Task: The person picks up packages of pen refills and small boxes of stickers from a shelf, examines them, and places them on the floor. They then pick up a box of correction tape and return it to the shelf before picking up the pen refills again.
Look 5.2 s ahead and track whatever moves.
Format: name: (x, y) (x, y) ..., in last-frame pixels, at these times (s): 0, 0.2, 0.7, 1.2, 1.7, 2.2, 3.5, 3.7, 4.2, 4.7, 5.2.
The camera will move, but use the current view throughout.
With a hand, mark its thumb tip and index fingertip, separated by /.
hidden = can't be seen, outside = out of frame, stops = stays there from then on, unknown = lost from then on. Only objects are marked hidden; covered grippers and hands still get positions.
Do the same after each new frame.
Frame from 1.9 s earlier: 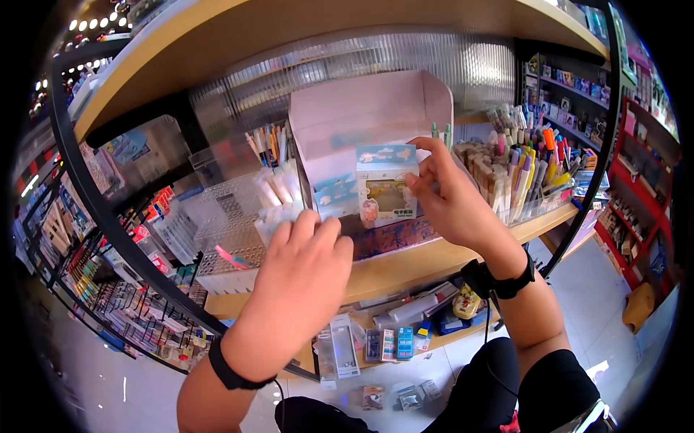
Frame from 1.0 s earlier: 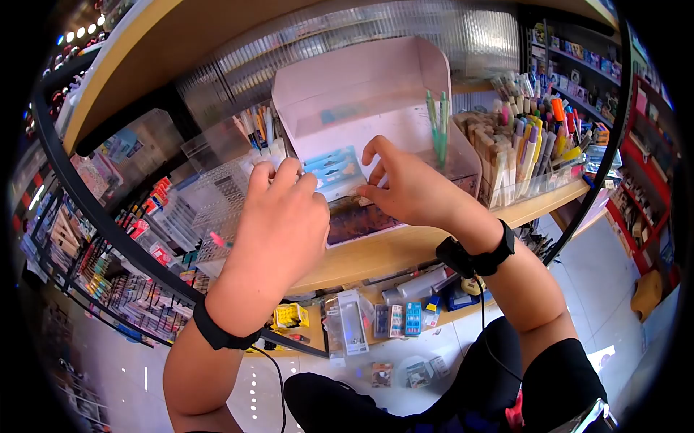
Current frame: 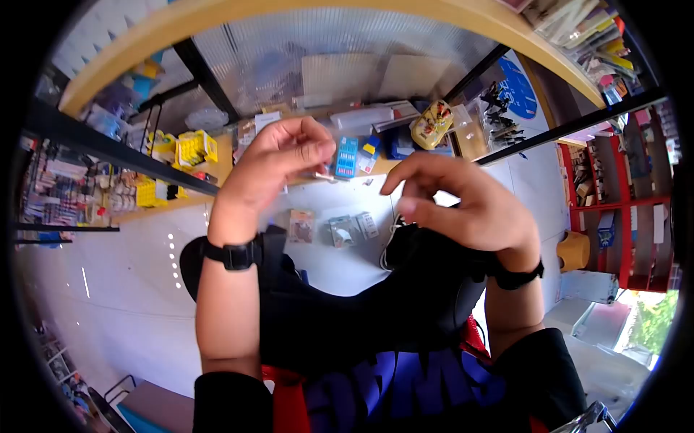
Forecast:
green and white sticker box: (344, 232) (344, 232) (338, 233) (339, 238) (339, 243) (321, 221) hidden hidden hidden hidden outside
green and white sticker box: hidden hidden hidden hidden hidden hidden (306, 179) (300, 161) (309, 155) (322, 167) (329, 169)
left hand: (327, 143)/(327, 146) (312, 157)/(311, 159) (274, 177)/(275, 178) (246, 196)/(245, 189) (271, 193)/(270, 186) (306, 207)/(304, 171) (319, 216)/(312, 159) (312, 193)/(305, 144) (311, 183)/(307, 139) (325, 194)/(326, 149) (334, 196)/(332, 152)
right hand: (401, 208)/(393, 191) (345, 219)/(342, 213) (339, 238)/(333, 216) (345, 241)/(340, 219) (340, 247)/(333, 227) (329, 226)/(321, 202) unknown

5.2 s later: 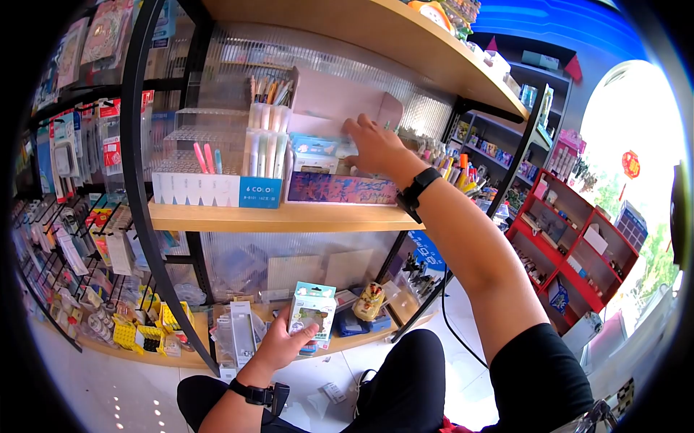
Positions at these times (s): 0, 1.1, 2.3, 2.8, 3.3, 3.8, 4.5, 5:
green and white sticker box: (311, 312) (314, 314) (314, 310) (381, 143) (362, 153) (354, 152) (347, 155) (349, 159)
left hand: (317, 323)/(311, 304) (319, 326)/(313, 306) (320, 328)/(310, 300) (315, 325)/(304, 301) (313, 327)/(308, 310) (314, 327)/(310, 312) (316, 331)/(314, 319) (316, 330)/(316, 322)
right hand: (350, 157)/(351, 132) (349, 155)/(352, 149) (335, 310)/(330, 286) (403, 150)/(406, 130) (378, 148)/(378, 128) (357, 152)/(361, 128) (349, 163)/(345, 133) (356, 161)/(348, 135)

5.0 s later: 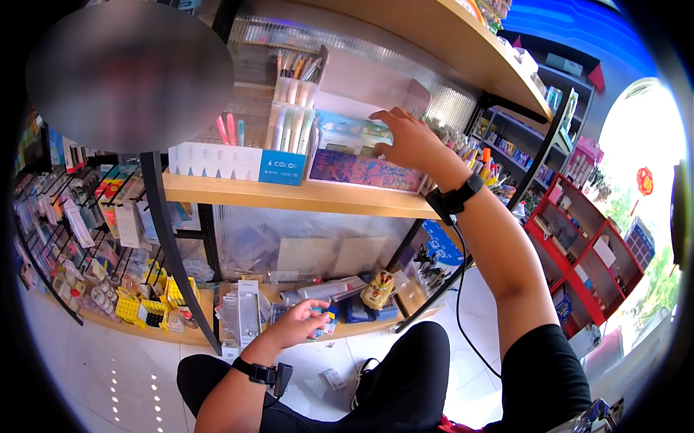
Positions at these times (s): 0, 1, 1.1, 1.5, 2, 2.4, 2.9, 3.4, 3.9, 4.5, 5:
left hand: (327, 314)/(327, 306) (333, 333)/(333, 339) (348, 347)/(345, 352) (347, 362)/(342, 359) (360, 377)/(358, 382) (360, 370)/(360, 375) (367, 385)/(365, 389) (365, 392)/(365, 394) (366, 389)/(365, 392) (360, 384)/(355, 378) (347, 371)/(344, 363)
right hand: (382, 144)/(376, 117) (364, 301)/(364, 300) (370, 302)/(371, 300) (399, 304)/(395, 305) (409, 297)/(405, 292) (417, 308)/(415, 310) (410, 305)/(409, 307) (409, 307)/(408, 308) (411, 309)/(409, 310) (414, 315)/(412, 309) (407, 313)/(405, 308)

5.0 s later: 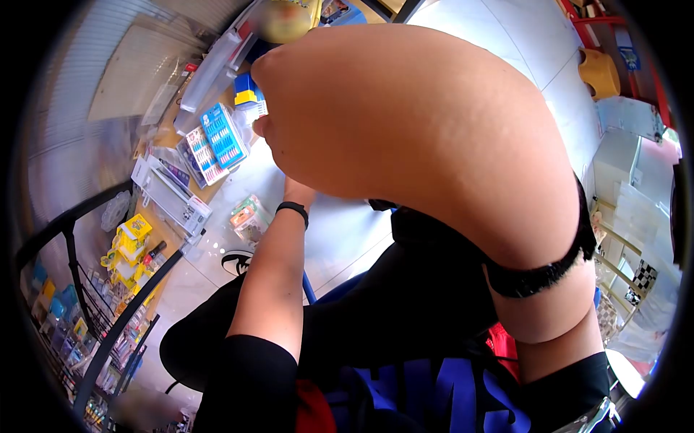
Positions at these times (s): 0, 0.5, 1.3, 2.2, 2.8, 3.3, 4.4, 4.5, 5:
small white box with barcode: hidden (319, 189) (228, 212) (99, 357) hidden hidden hidden hidden hidden
left hand: (327, 161)/(318, 147) (325, 202)/(312, 182) (231, 234)/(208, 176) unknown
right hand: (324, 119)/(318, 82) (266, 143)/(266, 124) (236, 209)/(224, 153) (103, 343)/(114, 310) (156, 279)/(161, 253) (158, 271)/(159, 236) (163, 269)/(164, 231) (166, 270)/(165, 230) (172, 263)/(172, 218)

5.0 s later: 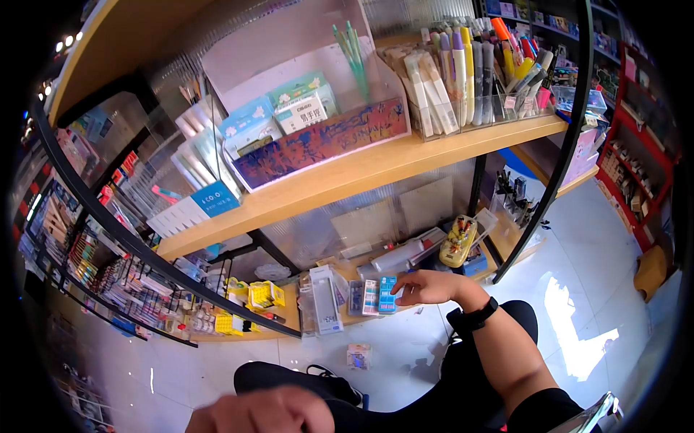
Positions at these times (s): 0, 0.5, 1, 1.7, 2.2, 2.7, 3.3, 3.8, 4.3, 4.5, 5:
orange and white sticker box: (359, 356) (359, 356) (359, 356) (360, 348) (363, 346) (351, 359) (365, 301) (354, 299) (378, 284) (388, 280) (387, 281)
bunch of green sticker boxes: hidden hidden hidden hidden hidden hidden (342, 284) (329, 273) (346, 259) stops
left hand: outside outside (304, 296)/(302, 295) (284, 304)/(289, 304) (285, 300)/(289, 299) (298, 302)/(302, 300) (328, 285)/(350, 278) (324, 296)/(349, 275) (335, 282)/(353, 256) (329, 277)/(349, 253) (312, 274)/(343, 242)
right hand: (400, 301)/(398, 293) (398, 301)/(397, 292) (397, 319)/(401, 313) (349, 356)/(372, 349) (355, 354)/(364, 353) (350, 340)/(349, 340) (364, 299)/(360, 285) (348, 307)/(370, 263) (381, 287)/(416, 246) (390, 286)/(427, 246) (382, 287)/(429, 242)

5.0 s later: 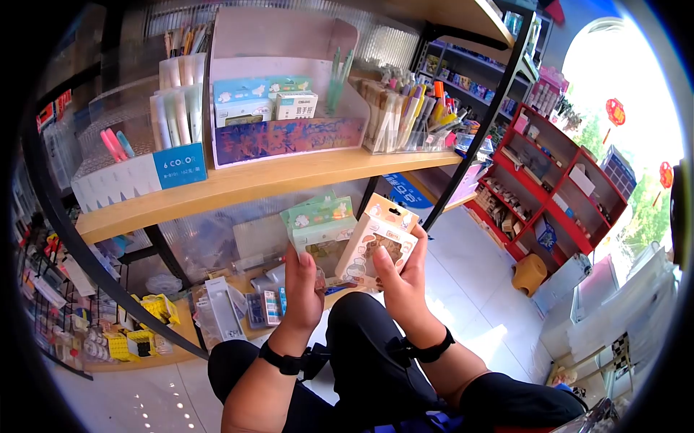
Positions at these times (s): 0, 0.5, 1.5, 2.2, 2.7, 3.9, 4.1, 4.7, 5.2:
orange and white sticker box: (378, 244) (387, 249) (286, 231) (275, 252) (265, 258) (291, 250) (296, 248) (291, 257) (289, 263)
bunch of green sticker boxes: (323, 235) (315, 241) hidden hidden hidden hidden (259, 255) (260, 255) (259, 264)
left hand: (298, 250)/(314, 225) (330, 264)/(309, 233) unknown
right hand: (378, 247)/(397, 219) (365, 264)/(378, 232) (280, 264)/(283, 239) (273, 252)/(277, 238) (276, 256)/(272, 256) (283, 258)/(286, 238) (298, 248)/(297, 228) (301, 261)/(296, 233) (299, 264)/(290, 243)

